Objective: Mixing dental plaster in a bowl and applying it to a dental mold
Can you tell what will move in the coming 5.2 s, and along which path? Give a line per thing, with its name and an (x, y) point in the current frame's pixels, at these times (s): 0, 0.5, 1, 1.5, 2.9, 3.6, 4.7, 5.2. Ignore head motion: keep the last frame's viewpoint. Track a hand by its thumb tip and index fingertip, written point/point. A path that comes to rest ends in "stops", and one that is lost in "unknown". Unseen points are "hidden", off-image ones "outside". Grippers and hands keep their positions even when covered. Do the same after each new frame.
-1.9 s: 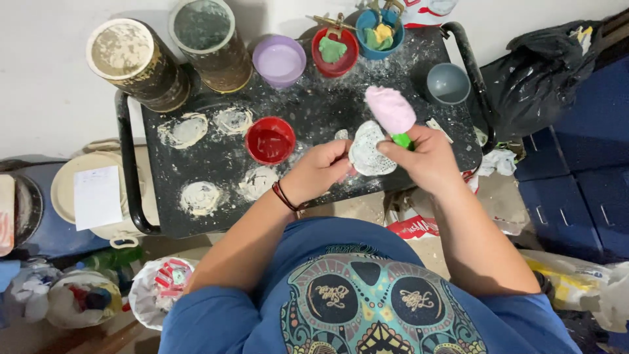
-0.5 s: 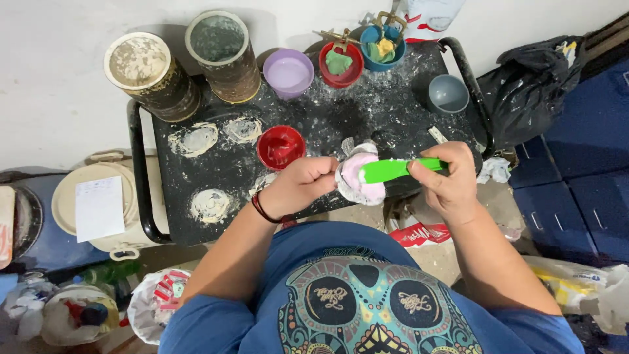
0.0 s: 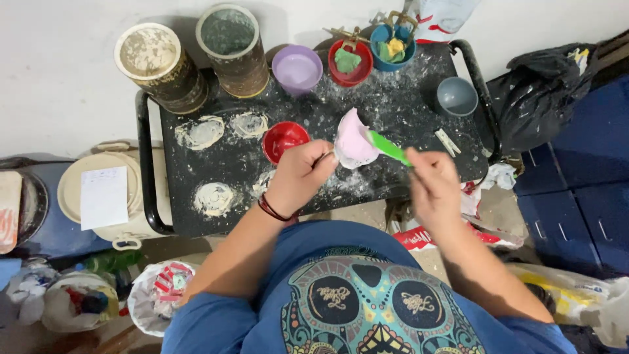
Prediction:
green mixing spatula: (395, 152) (388, 153) (401, 137) (407, 144) (356, 156) (341, 165) (299, 154) (299, 154)
perforated metal dental impression tray: (355, 141) (341, 131) (347, 134) (343, 150) (329, 157) (297, 140) (250, 163) (259, 166)
green and yellow dental model on brass articulator: (347, 59) (347, 59) (347, 59) (347, 59) (347, 59) (347, 59) (346, 59) (353, 39)
left hand: (335, 158)/(332, 169) (325, 146)/(325, 156) (328, 143)/(333, 152) (327, 157)/(331, 162) (316, 167)/(323, 170) (286, 158)/(289, 166) (235, 173)/(244, 188) (244, 175)/(252, 188)
right hand: (415, 171)/(410, 152) (400, 153)/(409, 166) (423, 151)/(410, 135) (427, 155)/(417, 141) (375, 181)/(371, 158) (355, 180)/(348, 158) (344, 42)/(350, 30) (366, 19)/(369, 10)

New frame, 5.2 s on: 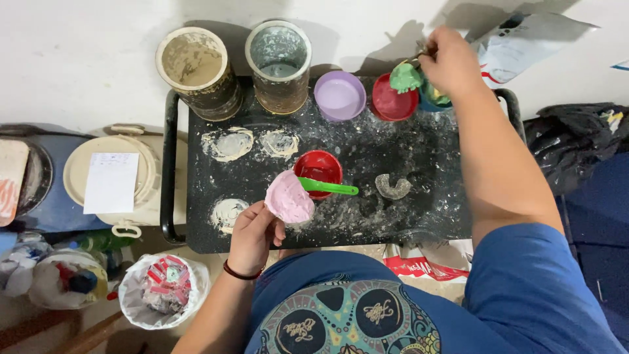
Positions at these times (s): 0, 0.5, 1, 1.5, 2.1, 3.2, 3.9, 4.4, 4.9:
perforated metal dental impression tray: (289, 198) (298, 202) (312, 188) (377, 180) (417, 213) (457, 220) (477, 217) (502, 183) (516, 182)
green and yellow dental model on brass articulator: (406, 76) (412, 88) (427, 81) (451, 186) (452, 242) (471, 234) (532, 294) (541, 238) (513, 255)
left hand: (272, 205)/(278, 220) (281, 209)/(285, 225) (296, 198)/(302, 213) (356, 172)/(353, 186) (402, 187)/(392, 203) (451, 212)/(424, 215) (492, 258)/(461, 221) (494, 260)/(473, 185) (459, 209)/(463, 210)
right hand: (423, 56)/(428, 48) (419, 42)/(417, 73) (432, 93)/(433, 87) (432, 194)/(465, 166) (422, 235)/(460, 212) (433, 222)/(474, 207) (469, 233)/(503, 235) (465, 209)/(526, 202) (476, 216)/(492, 188)

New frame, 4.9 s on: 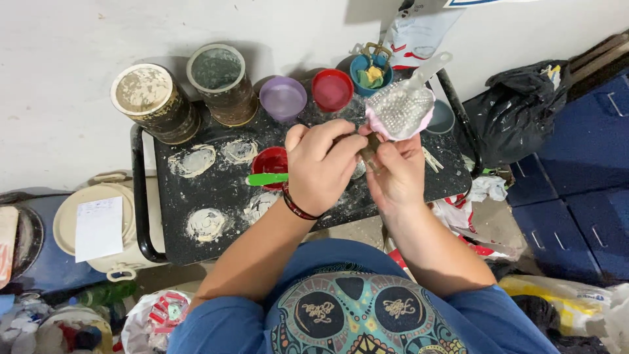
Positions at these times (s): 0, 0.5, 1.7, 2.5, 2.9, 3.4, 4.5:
perforated metal dental impression tray: (401, 109) (342, 100) (339, 99) (359, 110) (356, 103) (368, 107) (377, 104)
green and yellow dental model on brass articulator: (375, 146) (347, 124) (339, 125) (359, 135) (358, 126) (369, 131) (356, 135)
left hand: (361, 141)/(361, 140) (345, 136)/(334, 125) (359, 146)/(345, 119) (363, 150)/(348, 128) (358, 145)/(340, 139) (358, 142)/(341, 141) (343, 133)/(343, 129)
right hand: (379, 145)/(389, 121) (397, 156)/(413, 129) (377, 196)/(446, 124) (395, 201)/(460, 120) (399, 200)/(475, 125) (350, 194)/(430, 130) (357, 189)/(383, 158)

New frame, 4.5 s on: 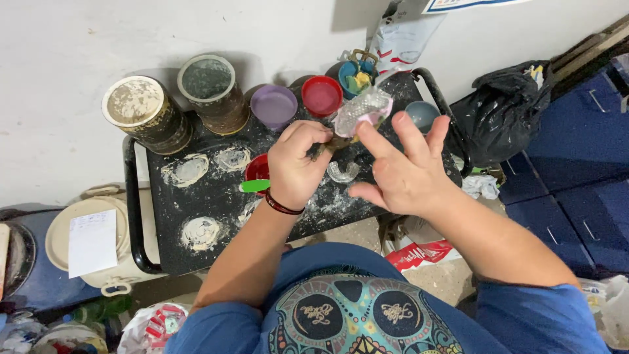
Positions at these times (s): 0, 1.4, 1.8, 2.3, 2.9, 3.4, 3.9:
perforated metal dental impression tray: (363, 110) (361, 114) (369, 108) (361, 105) (363, 102) (363, 109) (352, 123)
green and yellow dental model on brass articulator: (344, 141) (361, 137) (359, 140) (356, 134) (355, 136) (364, 132) (340, 146)
right hand: (348, 193)/(370, 162) (419, 190)/(475, 133) (359, 207)/(422, 134) (360, 206)/(425, 143) (338, 199)/(381, 139) (401, 196)/(472, 131) (424, 179)/(427, 151)

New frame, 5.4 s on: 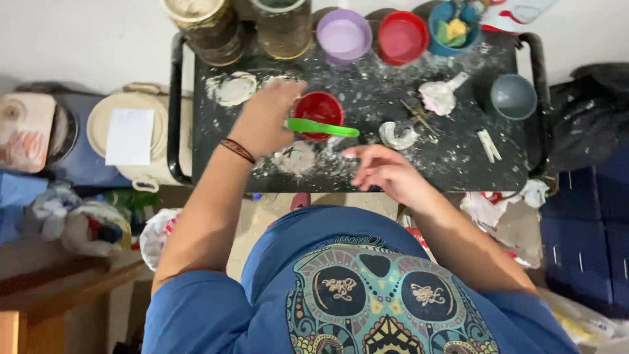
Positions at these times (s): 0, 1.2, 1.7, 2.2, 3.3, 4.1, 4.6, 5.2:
green mixing spatula: (322, 128) (311, 119) (331, 127) (321, 132) (336, 141) (344, 145) (318, 121) (362, 145)
left hand: (291, 132)/(303, 83) (329, 148)/(320, 78) (307, 151)/(273, 84) (330, 135)/(322, 81) (338, 131)/(326, 80) (339, 133)/(314, 81) (340, 137)/(318, 79) (342, 138)/(315, 80)
right hand: (371, 174)/(366, 163) (349, 129)/(334, 109) (361, 141)/(358, 136) (358, 157)/(343, 132) (375, 144)/(378, 152) (365, 162)/(373, 161) (350, 140)/(346, 110) (384, 165)/(385, 140)

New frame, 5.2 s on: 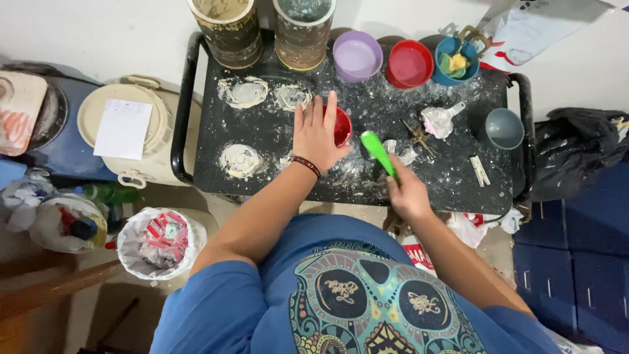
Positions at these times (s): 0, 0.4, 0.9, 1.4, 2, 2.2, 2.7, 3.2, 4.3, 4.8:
green mixing spatula: (380, 155) (363, 123) (378, 118) (428, 150) (438, 170) (431, 159) (463, 157) (478, 167) (472, 174) (511, 188)
red mixing bowl: (337, 128) (337, 128) (354, 115) (429, 137) (474, 149) (488, 145) (496, 159) (517, 162) (559, 144) outside
left hand: (349, 149)/(331, 92) (304, 154)/(291, 114) (324, 103)/(338, 97) (403, 110)/(425, 126) (441, 140)/(457, 130) (450, 131)/(466, 128) (467, 137)/(480, 133) (487, 152)/(496, 139) (501, 154)/(515, 130) (505, 122)/(525, 114)
right hand: (386, 179)/(388, 155) (365, 140)/(360, 136) (382, 139)/(384, 124) (451, 163)/(440, 154) (458, 200)/(455, 186) (445, 199)/(445, 179) (464, 201)/(461, 184) (483, 209)/(485, 181) (466, 201)/(486, 179) (491, 214)/(503, 196)

